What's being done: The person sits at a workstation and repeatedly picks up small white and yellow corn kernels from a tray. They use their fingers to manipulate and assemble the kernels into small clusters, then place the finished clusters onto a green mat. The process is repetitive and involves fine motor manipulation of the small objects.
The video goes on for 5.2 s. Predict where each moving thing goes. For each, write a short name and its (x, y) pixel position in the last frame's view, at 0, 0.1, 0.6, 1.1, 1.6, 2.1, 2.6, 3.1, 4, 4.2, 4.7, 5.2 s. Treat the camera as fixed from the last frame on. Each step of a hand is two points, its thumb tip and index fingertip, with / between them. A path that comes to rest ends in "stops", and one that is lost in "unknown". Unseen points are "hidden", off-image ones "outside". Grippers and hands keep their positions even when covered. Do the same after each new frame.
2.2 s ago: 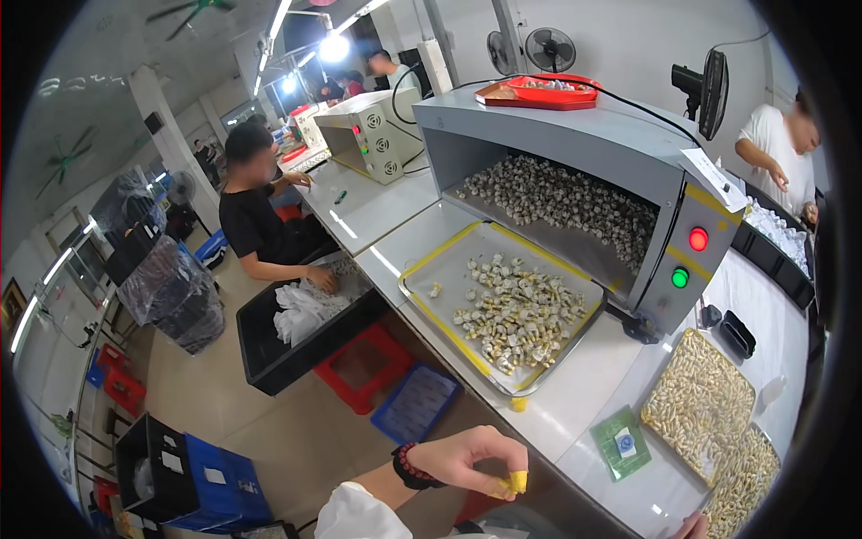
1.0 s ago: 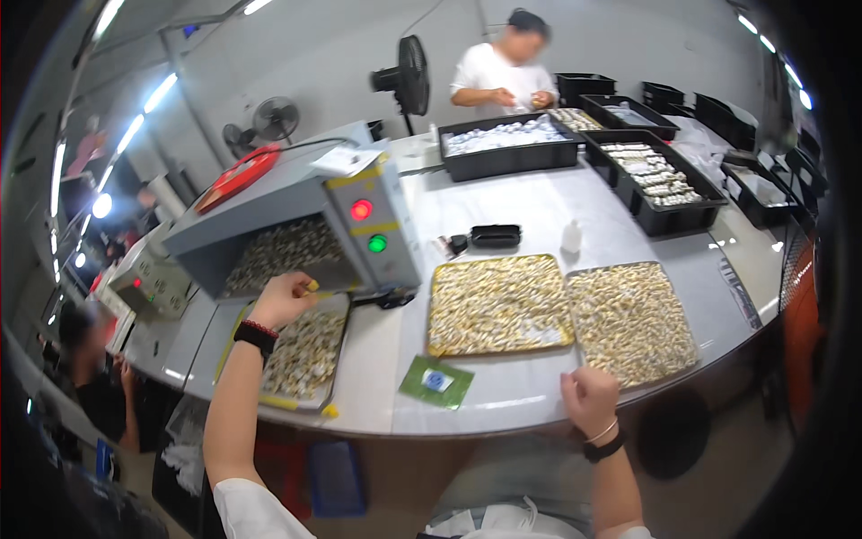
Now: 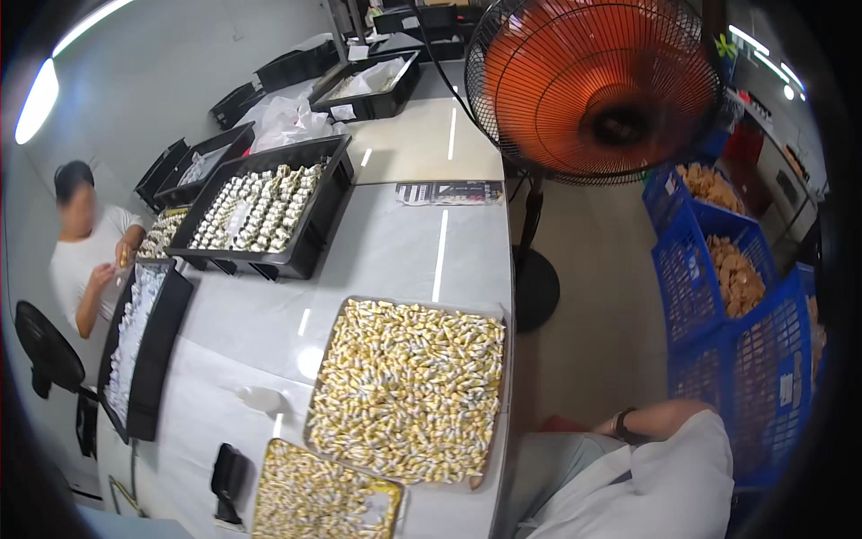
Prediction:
right hand: (586, 446)/(589, 443) (580, 455)/(583, 453) (540, 445)/(539, 437) (373, 535)/outside (346, 533)/(339, 535) outside outside outside outside (407, 438)/(393, 430) (397, 413)/(383, 411) outside

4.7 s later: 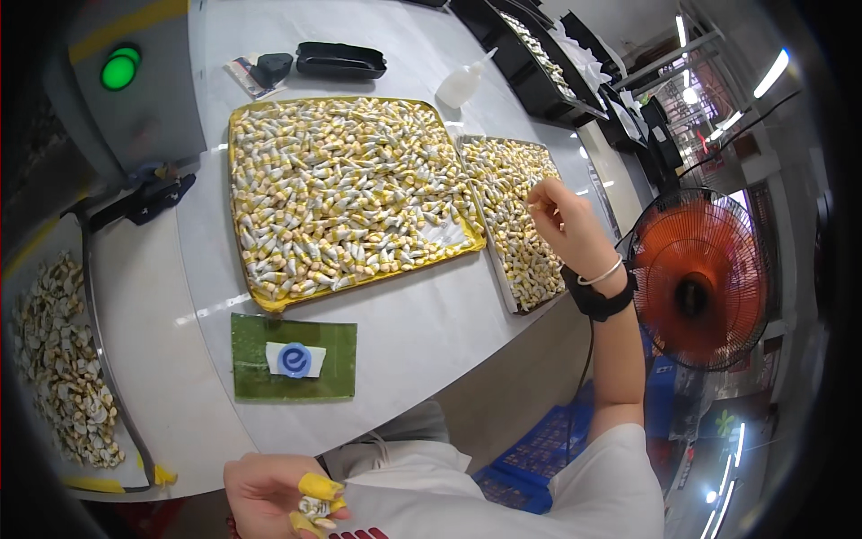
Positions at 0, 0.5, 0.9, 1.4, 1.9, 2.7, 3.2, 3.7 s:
small white and gold figurine body: (317, 508) (273, 513) (272, 507) (344, 510) (382, 494) (394, 488) (392, 469) (385, 468)
white and yellow kernel-shaped piece: hidden (291, 529) (290, 519) (370, 513) (404, 497) (413, 492) (406, 476) (400, 482)
white and yellow kernel-shaped piece: hidden (338, 368) (292, 366) (358, 457) (383, 481) (393, 477) (395, 456) (398, 466)
left hand: (320, 526)/(325, 484) outside/(269, 492) outside/(259, 482) (366, 510)/(327, 489) (386, 497)/(361, 478) (386, 497)/(367, 480) (401, 472)/(376, 443) (395, 487)/(365, 459)
right hand: (535, 215)/(530, 203) (371, 368)/(348, 361) (325, 367)/(301, 364) (377, 442)/(359, 440) (397, 475)/(393, 471) (392, 466)/(415, 468) (403, 461)/(402, 450) (403, 470)/(409, 462)

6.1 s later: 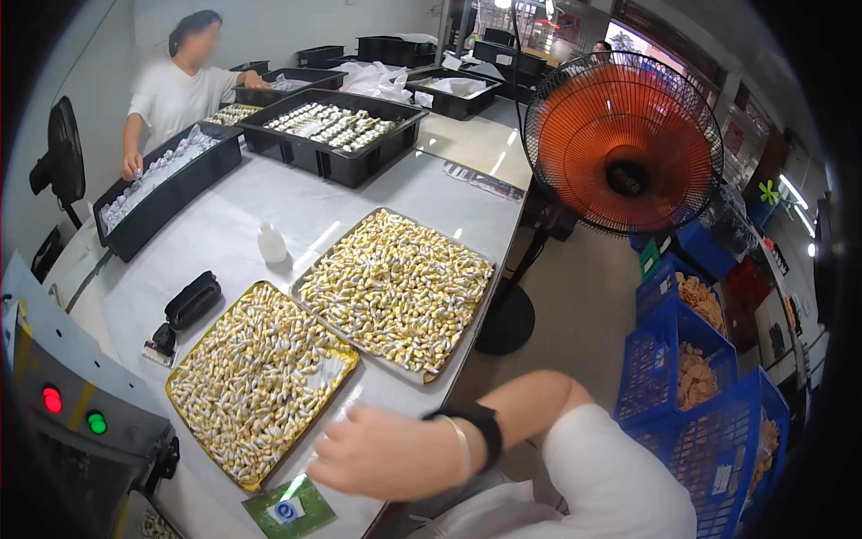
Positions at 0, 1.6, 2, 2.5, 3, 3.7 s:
white and yellow kernel-shaped piece: hidden (333, 481) (302, 501) outside outside outside
right hand: (350, 471)/(347, 462) (349, 479)/(332, 473) (326, 493)/(301, 499) (322, 531)/(299, 535) outside/(319, 537) (340, 530)/(330, 537)

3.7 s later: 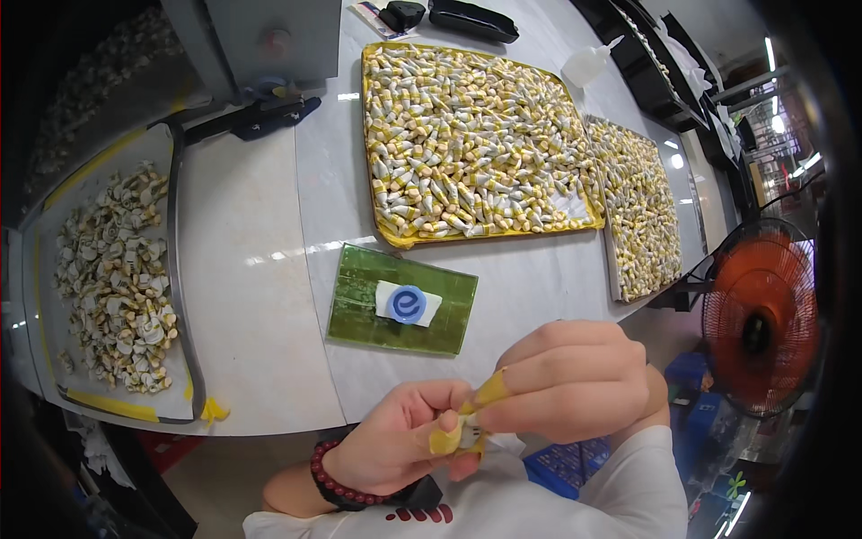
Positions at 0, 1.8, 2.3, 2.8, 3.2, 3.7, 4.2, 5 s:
small white and gold figurine body: (467, 431) (496, 384) (490, 386) (469, 397) (399, 449) (384, 463) (384, 461) (444, 466)
white and yellow kernel-shaped piece: (473, 416) hidden hidden hidden (423, 458) (404, 476) (407, 473) (465, 474)
white and yellow kernel-shaped piece: hidden hidden hidden hidden (481, 285) (414, 306) (450, 366) (456, 448)
left hand: (446, 415)/(469, 428) (490, 398)/(506, 380) (482, 407)/(503, 382) (464, 420)/(484, 393) (414, 467)/(405, 433) (399, 471)/(383, 444) (402, 453)/(384, 439) (443, 464)/(432, 451)

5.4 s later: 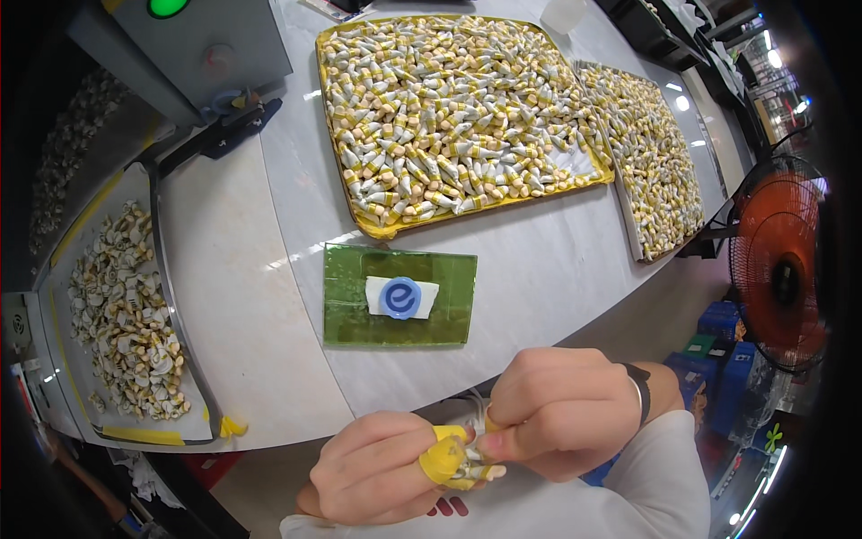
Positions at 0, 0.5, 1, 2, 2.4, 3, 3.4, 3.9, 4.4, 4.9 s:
small white and gold figurine body: (471, 464) (473, 465) (451, 439) hidden hidden hidden hidden hidden hidden hidden
white and yellow kernel-shaped piece: (493, 472) (494, 474) (443, 461) hidden hidden hidden hidden hidden hidden hidden
white and yellow kernel-shaped piece: (475, 450) (478, 453) (459, 460) hidden hidden hidden hidden hidden hidden hidden
small white and gold figurine body: hidden hidden hidden hidden hidden hidden (316, 365) (342, 408) (341, 411) (367, 422)
white and yellow kernel-shaped piece: hidden hidden hidden hidden hidden hidden hidden (551, 232) (422, 303) (420, 312)
left hand: (471, 454)/(455, 445) (472, 461)/(454, 447) (452, 459)/(435, 412) (62, 306)/(48, 269) (133, 95)/(132, 77) outside (256, 362)/(294, 333) (311, 414)/(374, 393) (318, 431)/(360, 367) (328, 437)/(404, 392)
right hand: (482, 438)/(503, 445) (482, 437)/(502, 443) (498, 439)/(493, 423) (545, 414)/(544, 387) (597, 349)/(605, 334) (558, 148)/(558, 136) (570, 142)/(572, 133) (570, 219)/(558, 212) (462, 304)/(442, 291) (457, 316)/(430, 309)

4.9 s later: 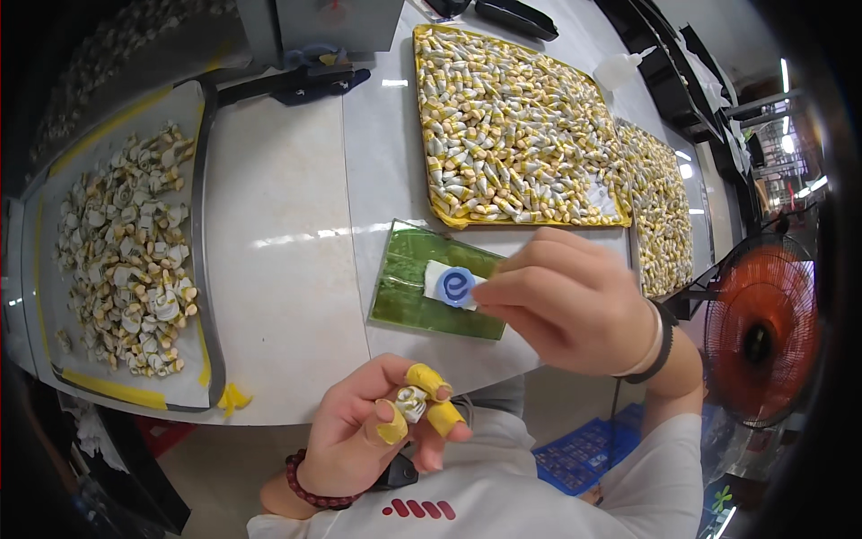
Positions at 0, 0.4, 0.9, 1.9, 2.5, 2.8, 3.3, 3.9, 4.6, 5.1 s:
small white and gold figurine body: (411, 403) (468, 404) (486, 425) (518, 434) (426, 451) (419, 448) (375, 472) (383, 455) (384, 443) (446, 447)
white and yellow kernel-shaped piece: (474, 300) (487, 407) (491, 408) (545, 437) hidden hidden hidden (399, 474) (409, 457) (475, 453)
white and yellow kernel-shaped piece: hidden hidden hidden hidden hidden hidden (663, 206) (483, 305) (451, 295) (484, 427)
left hand: (379, 414)/(441, 378) (434, 402)/(484, 386) (461, 410)/(476, 416) (525, 446)/(519, 405) (427, 482)/(443, 428) (421, 478)/(437, 424) (391, 495)/(399, 457) (378, 478)/(393, 418) (404, 452)/(393, 410) (465, 442)/(462, 404)
right hand: (504, 311)/(490, 298) (529, 409)/(517, 384) (524, 399)/(515, 390) (561, 431)/(563, 429) (667, 222)/(668, 211) (662, 219)/(666, 211) (669, 215)/(667, 207) (514, 315)/(505, 302) (487, 310)/(474, 294) (503, 418)/(506, 414)

